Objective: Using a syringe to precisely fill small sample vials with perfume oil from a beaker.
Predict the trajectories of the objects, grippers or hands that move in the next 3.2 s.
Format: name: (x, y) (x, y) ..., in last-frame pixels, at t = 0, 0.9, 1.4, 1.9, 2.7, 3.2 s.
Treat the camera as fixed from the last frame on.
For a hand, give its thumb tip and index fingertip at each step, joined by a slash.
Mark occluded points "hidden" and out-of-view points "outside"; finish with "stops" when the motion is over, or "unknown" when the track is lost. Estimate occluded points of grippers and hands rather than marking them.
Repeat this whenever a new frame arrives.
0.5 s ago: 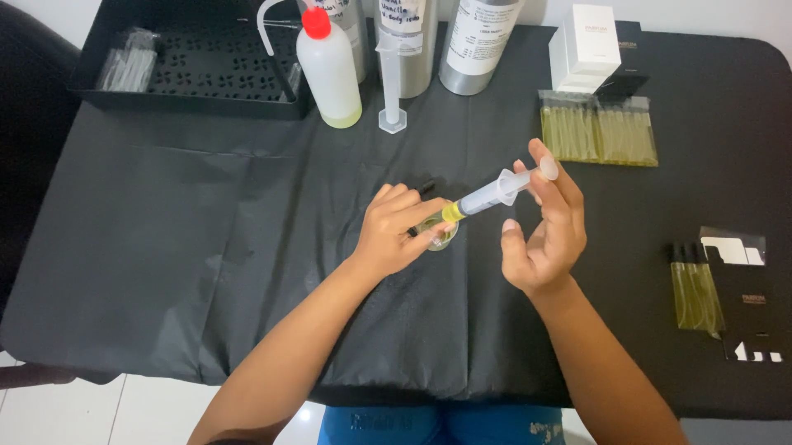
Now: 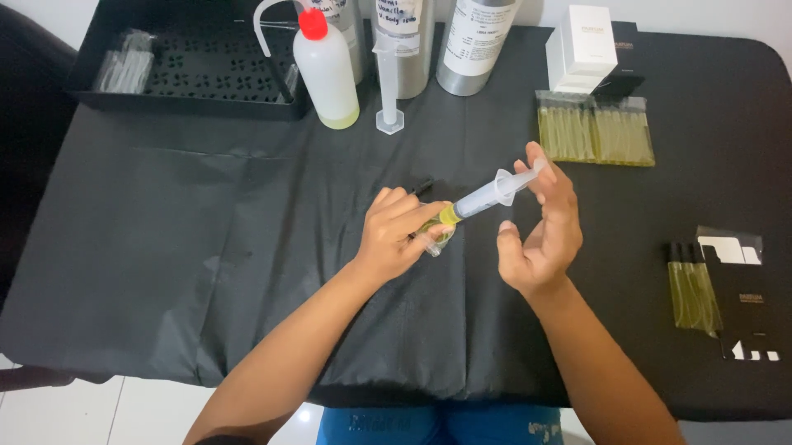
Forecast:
clear plastic syringe: (485, 197) (467, 200) (463, 201) (468, 196) (479, 193) (483, 193)
right hand: (508, 217)/(542, 169) (490, 221)/(494, 186) (488, 225)/(477, 196) (513, 214)/(484, 177) (535, 212)/(515, 164) (539, 214)/(527, 159)

